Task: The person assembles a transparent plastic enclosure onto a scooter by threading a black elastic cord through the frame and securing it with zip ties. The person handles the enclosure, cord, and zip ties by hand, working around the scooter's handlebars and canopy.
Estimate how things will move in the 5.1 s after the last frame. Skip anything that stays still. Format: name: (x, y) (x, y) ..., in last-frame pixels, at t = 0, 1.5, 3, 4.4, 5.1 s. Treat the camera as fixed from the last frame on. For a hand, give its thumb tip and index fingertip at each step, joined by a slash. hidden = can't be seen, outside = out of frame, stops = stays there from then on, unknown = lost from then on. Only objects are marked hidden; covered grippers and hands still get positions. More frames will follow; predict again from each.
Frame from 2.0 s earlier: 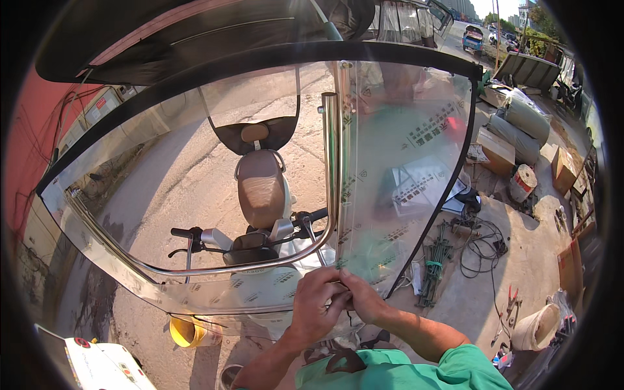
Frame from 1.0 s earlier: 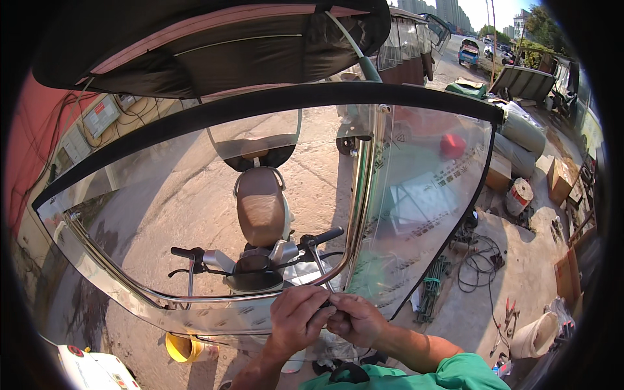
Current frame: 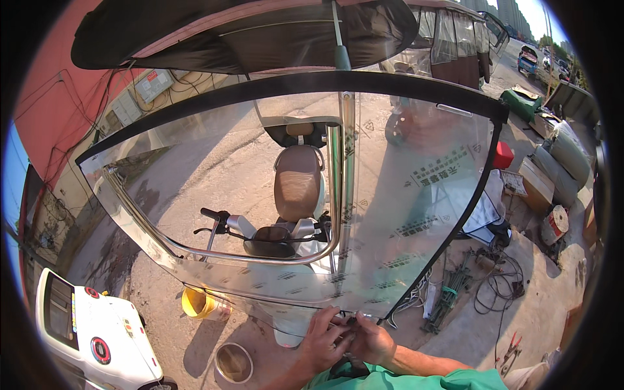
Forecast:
small bolt with black knob: (349, 321) (315, 174) (328, 170) (321, 170) (323, 178)
left hand: (350, 336)/(348, 325) (305, 181)/(308, 173) (320, 177)/(319, 170) (318, 172)/(327, 165) (345, 187)/(340, 180)
right hand: (359, 313)/(336, 320) (404, 340)/(403, 331) (405, 338)/(407, 334) (401, 222)/(392, 221) (331, 211)/(336, 207)

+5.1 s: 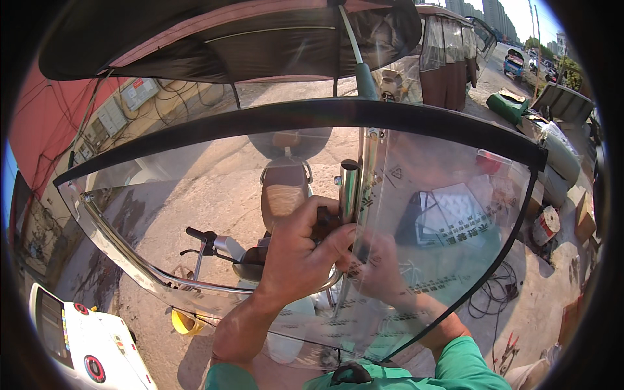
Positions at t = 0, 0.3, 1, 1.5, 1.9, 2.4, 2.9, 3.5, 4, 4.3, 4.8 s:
transparent plastic windshield with black trim: (307, 229) (309, 229) (304, 231) (307, 231) (306, 231) (305, 232) (306, 233) (304, 232) (273, 239) (232, 234) (228, 230)
small bolt with black knob: (325, 216) (326, 218) (324, 221) (328, 218) (330, 214) (334, 219) (331, 216) (333, 214) (339, 211) (332, 205) (303, 202)
left hand: (350, 227)/(343, 218) (352, 226)/(344, 220) (317, 233)/(328, 227) (324, 221)/(321, 227) (329, 215)/(319, 238) (338, 226)/(340, 205) (329, 222)/(322, 229) (332, 218)/(322, 237) (340, 223)/(341, 215) (335, 218)/(334, 216) (304, 214)/(307, 214)
right hand: (333, 251)/(337, 244) (333, 254)/(331, 238) (323, 264)/(317, 236) (325, 266)/(323, 243) (325, 267)/(323, 242) (323, 264)/(323, 242) (323, 265)/(322, 241) (325, 263)/(323, 239) (331, 255)/(336, 252) (343, 241)/(345, 237) (356, 240)/(358, 238)

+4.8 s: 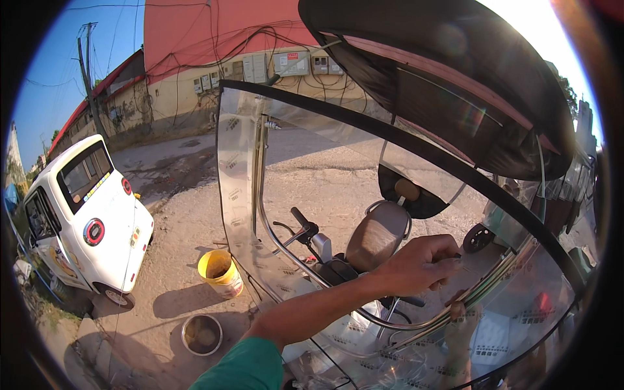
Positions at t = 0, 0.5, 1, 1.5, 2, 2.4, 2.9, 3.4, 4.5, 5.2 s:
transparent plastic windshield with black trim: (366, 239) (390, 299) (390, 299) (390, 299) (390, 299) (390, 299) (390, 299) (390, 299) (390, 299) (338, 298)
small bolt with black knob: (458, 257) (314, 303) (269, 298) (275, 355) outside outside hidden hidden hidden hidden
left hand: (456, 266)/(453, 266) (309, 305)/(316, 302) (263, 298)/(269, 294) (270, 326)/(276, 319) outside outside outside outside (295, 389)/(292, 385) (323, 360)/(317, 350)
right hand: (452, 305)/(453, 305) (430, 330)/(428, 324) outside outside outside outside outside outside outside outside

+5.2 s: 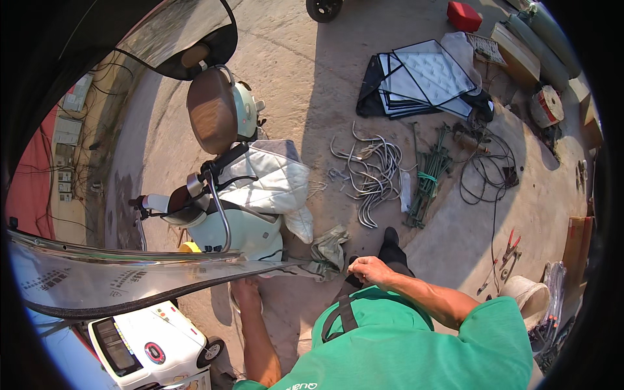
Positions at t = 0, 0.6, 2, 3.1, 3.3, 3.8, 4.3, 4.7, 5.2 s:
transparent plastic windshield with black trim: (137, 273) (136, 290) (177, 171) stops
small bolt with black knob: hidden hidden hidden (267, 309) (266, 310) (264, 312) (277, 305) (298, 309) hidden
small silver wrench: hidden hidden hidden hidden hidden hidden hidden (277, 312) (194, 324)
left hand: (241, 272)/(236, 265) (214, 273)/(218, 264) (235, 306)/(238, 300) (267, 310)/(266, 304) (264, 309)/(266, 307) (267, 323)/(260, 319) (286, 313)/(278, 308) (285, 306)/(278, 301) (197, 310)/(183, 309)
right hand: (349, 269)/(350, 274) (390, 236)/(391, 239) (337, 283)/(339, 279) (269, 308)/(268, 311) (268, 313)/(268, 311) (272, 303)/(269, 307) (277, 300)/(278, 303) (300, 301)/(301, 302) (185, 201)/(188, 193)

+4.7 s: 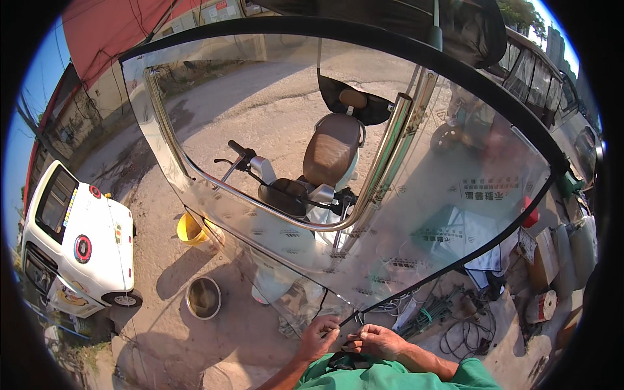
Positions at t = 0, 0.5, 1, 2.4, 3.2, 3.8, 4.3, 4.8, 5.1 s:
transparent plastic windshield with black trim: (327, 175) (327, 175) (308, 180) (311, 179) (324, 174) (325, 167) (318, 160) (326, 164) (325, 161)
small silver wrench: (325, 333) (348, 298) (354, 300) hidden hidden hidden (347, 243) stops
left hand: (337, 332)/(335, 325) (361, 288)/(358, 280) (368, 290)/(367, 282) (380, 247)/(378, 240) (382, 247)/(383, 238) (369, 236)/(365, 228) (360, 230)/(354, 222) (359, 226)/(354, 219) (360, 221)/(355, 218)
right hand: (362, 333)/(359, 335) (407, 214)/(401, 209) (382, 188)/(366, 180) (377, 192)/(364, 179) (377, 188)/(357, 178) (375, 186)/(362, 179) (376, 187)/(356, 180) (382, 187)/(367, 181) (384, 186)/(372, 178)

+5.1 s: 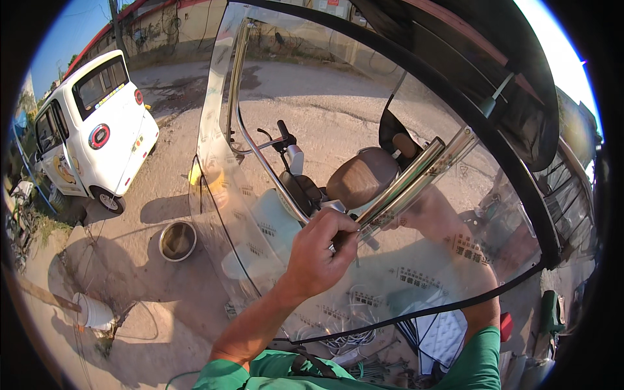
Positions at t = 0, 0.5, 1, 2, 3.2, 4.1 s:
transparent plastic windshield with black trim: (351, 180) (352, 180) (346, 175) (327, 163) (304, 152) (326, 158)
right hand: (389, 219)/(382, 207) (392, 216)/(388, 199) (387, 208)/(380, 203) (395, 212)/(392, 210) (396, 220)/(404, 203) (390, 233)/(389, 215)

